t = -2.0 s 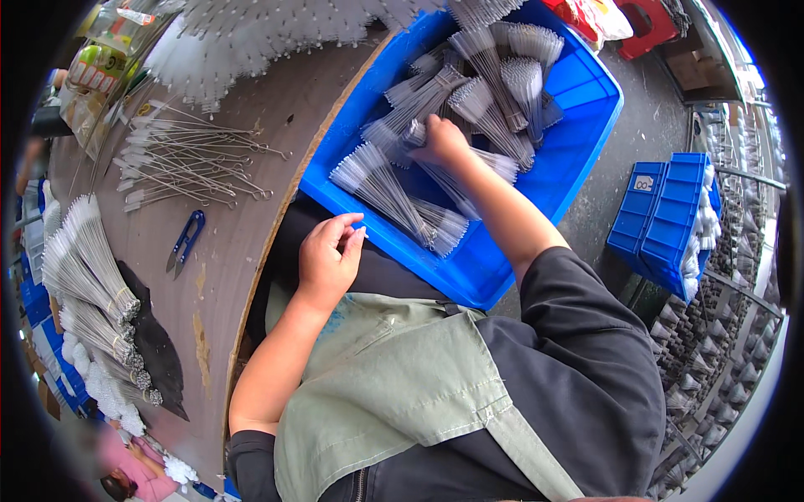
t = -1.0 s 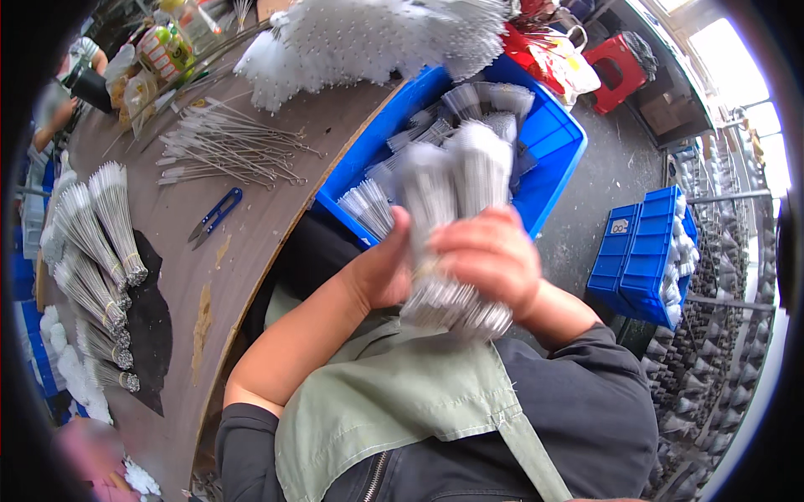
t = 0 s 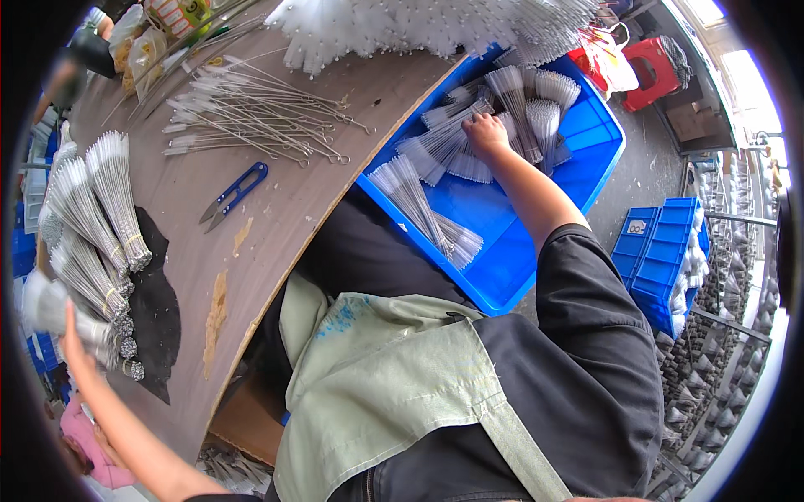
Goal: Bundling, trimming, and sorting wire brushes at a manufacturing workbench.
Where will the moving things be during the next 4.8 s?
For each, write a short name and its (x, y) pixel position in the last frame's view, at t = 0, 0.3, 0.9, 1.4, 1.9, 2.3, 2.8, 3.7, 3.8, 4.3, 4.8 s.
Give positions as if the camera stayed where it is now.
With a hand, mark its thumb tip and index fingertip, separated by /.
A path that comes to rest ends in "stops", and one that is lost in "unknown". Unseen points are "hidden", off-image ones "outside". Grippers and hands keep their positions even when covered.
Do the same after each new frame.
bunch of banded wire brush bundles: (75, 320) (81, 292) stops
thin wire brush with white bristles: hidden hidden (465, 184) (444, 181) (429, 177) (422, 205) (420, 204) (368, 158) (326, 164) (280, 119) (242, 85)
thin wire brush with white bristles: hidden hidden hidden hidden hidden hidden hidden hidden hidden (207, 108) (229, 110)
left hand: (68, 314)/(69, 313) (75, 301)/(73, 309) (152, 294)/(124, 262) (218, 292)/(204, 269) (239, 291)/(232, 271) (240, 290)/(235, 272) (242, 288)/(238, 272) (219, 116)/(213, 131) (226, 118)/(219, 133) (202, 98)/(203, 104) (246, 147)/(244, 140)
right hand: (468, 131)/(464, 127) (471, 137)/(466, 133) (471, 188)/(460, 187) (442, 171)/(447, 174) (426, 200)/(431, 203) (417, 217)/(425, 216) (413, 213)/(424, 213) (373, 158)/(365, 162) (329, 175)/(317, 172) (287, 155)/(278, 155) (251, 123)/(248, 115)

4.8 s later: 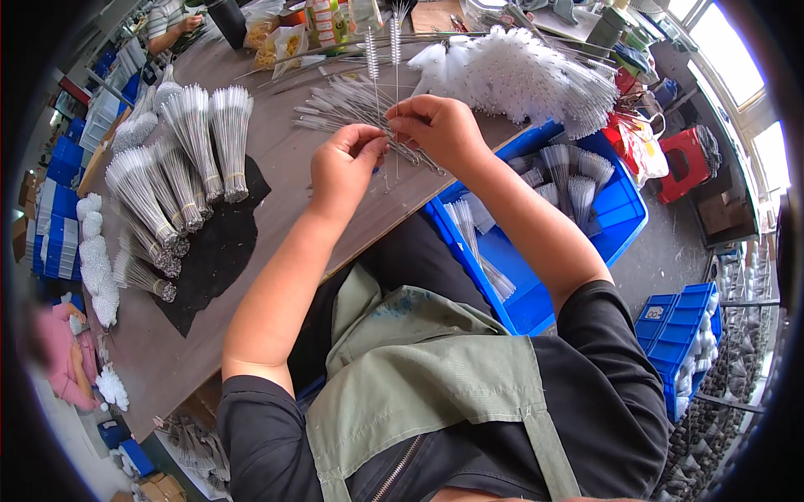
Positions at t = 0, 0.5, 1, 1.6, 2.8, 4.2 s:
thin wire brush with white bristles: (397, 98) (382, 121) (378, 119) (379, 123) (364, 126) (365, 123)
thin wire brush with white bristles: (378, 110) (371, 122) (376, 119) (377, 123) (359, 126) (361, 123)
left hand: (382, 140)/(380, 136) (372, 155)/(370, 149) (380, 165)/(375, 159) (375, 183)/(373, 173) (367, 119)/(362, 112) (368, 116)/(368, 109)
right hand: (396, 124)/(392, 119) (384, 149)/(378, 140) (381, 157)/(374, 150) (383, 162)/(376, 159) (374, 177)/(369, 175) (377, 173)/(373, 165)

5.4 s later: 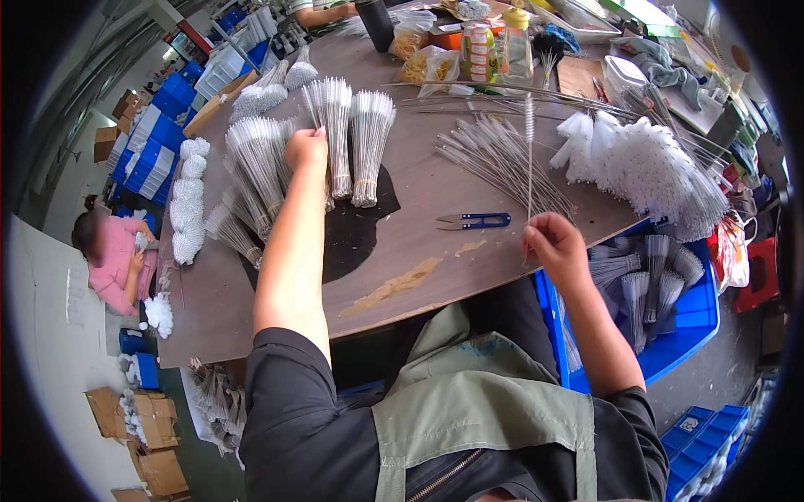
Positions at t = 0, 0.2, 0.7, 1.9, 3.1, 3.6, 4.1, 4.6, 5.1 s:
thin wire brush with white bristles: (529, 186) (516, 187) (515, 177) (459, 191) (444, 185) (438, 189) (443, 201) stops
thin wire brush with white bristles: hidden hidden (352, 125) (450, 191) (435, 188) (431, 191) (434, 200) stops
left hand: (318, 131)/(315, 138) (318, 128)/(317, 137) (326, 85)/(325, 82) (451, 203)/(452, 189) (442, 194)/(444, 183) (439, 192)/(440, 182) (441, 200)/(441, 191) (440, 201)/(440, 195) (437, 204)/(440, 195)
right hand: (526, 231)/(527, 230) (515, 240)/(516, 241) (503, 231)/(504, 228) (459, 235)/(460, 227) (457, 236)/(456, 232) (456, 247)/(453, 245) (455, 258)/(452, 262) stops

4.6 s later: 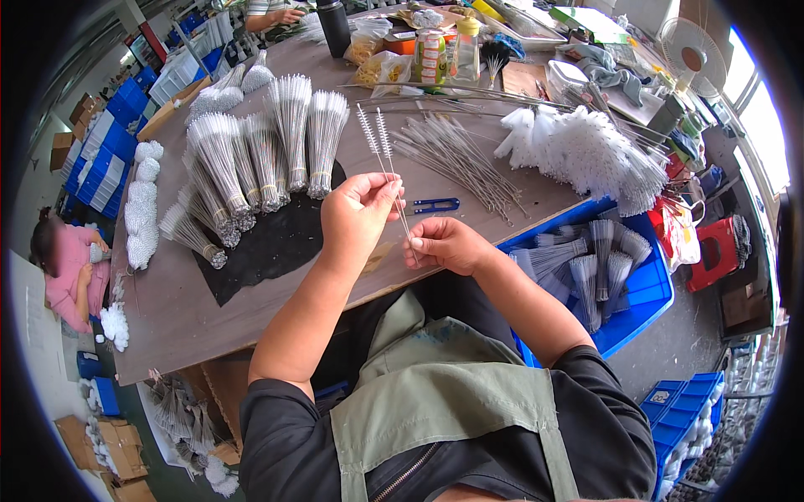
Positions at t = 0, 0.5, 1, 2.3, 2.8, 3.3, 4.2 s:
thin wire brush with white bristles: (387, 183) (387, 184) (380, 184) (310, 201) (311, 200) (309, 191) (265, 117)
left hand: (395, 184)/(394, 180) (392, 186)/(394, 179) (386, 186)/(390, 179) (302, 190)/(309, 187) (304, 192)/(311, 189) (305, 178)/(312, 174) (263, 94)/(262, 93)
right hand: (411, 240)/(409, 246) (410, 243)/(407, 247) (409, 247)/(406, 244) (458, 76)/(455, 75) (483, 86)/(482, 84) (424, 105)/(423, 100) (390, 241)/(390, 239)

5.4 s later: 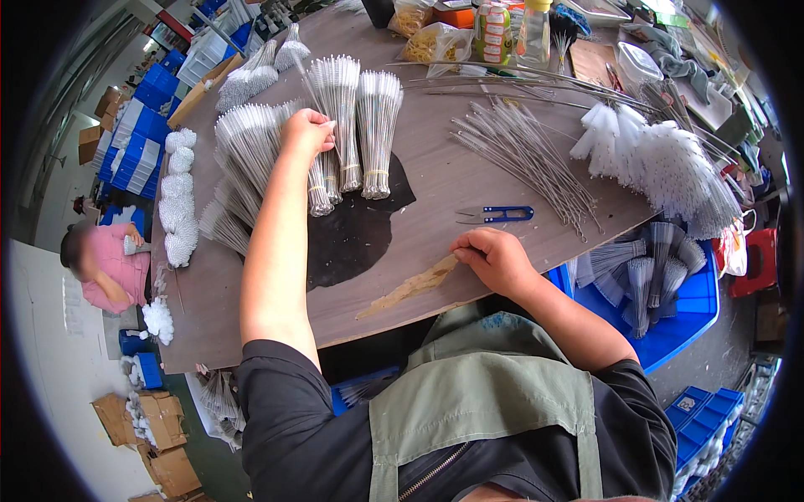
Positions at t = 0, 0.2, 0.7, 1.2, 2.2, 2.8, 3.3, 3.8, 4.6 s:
thin wire brush with white bristles: (320, 113) (329, 122) hidden hidden hidden hidden hidden (282, 127) (306, 136)
left hand: (333, 123)/(326, 125) (336, 128)/(329, 130) (334, 138)/(331, 144) (323, 154)/(322, 159) (294, 148)/(285, 158) (286, 145)/(284, 159) (285, 150)/(289, 155) (285, 135)/(283, 134) (309, 130)/(313, 133)
right hand: (459, 254)/(458, 249) (460, 254)/(458, 249) (460, 257)/(457, 252) (452, 259)/(447, 252) (560, 195)/(560, 189) (542, 162)/(545, 161) (518, 156)/(519, 153) (519, 142)/(517, 142) (347, 207)/(335, 205)

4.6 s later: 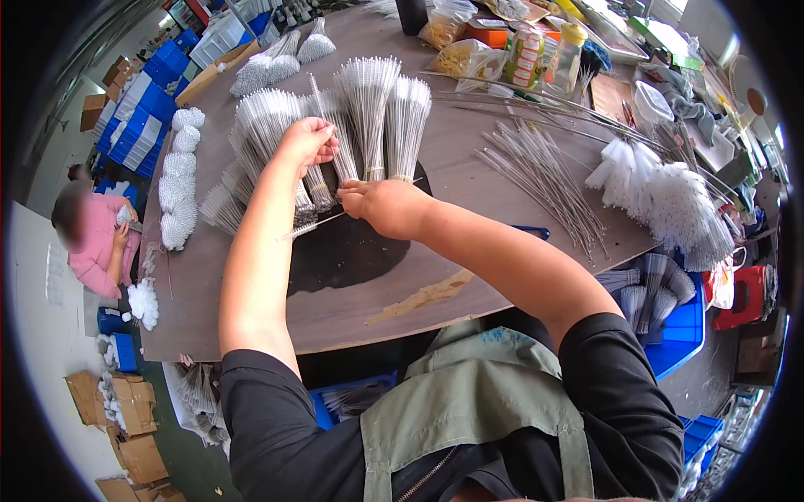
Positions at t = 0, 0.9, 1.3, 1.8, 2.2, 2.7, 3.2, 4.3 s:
thin wire brush with white bristles: (327, 132) (413, 161) (416, 181) (411, 176) (410, 176) (418, 212) (422, 230) (399, 291)
thin wire brush with white bristles: (342, 213) (437, 172) (435, 170) (417, 174) (415, 174) (422, 213) (425, 231) (405, 287)
left hand: (331, 127)/(334, 131) (418, 170)/(422, 160) (423, 188)/(425, 180) (413, 173)/(414, 161) (413, 171)/(417, 166) (420, 199)/(425, 192) (424, 217)/(429, 209) (400, 292)/(405, 280)
right hand: (365, 210)/(353, 207) (434, 188)/(433, 179) (431, 200)/(433, 188) (416, 204)/(420, 196) (415, 205)/(416, 195) (421, 246)/(416, 241) (428, 271)/(423, 266) (416, 329)/(406, 326)

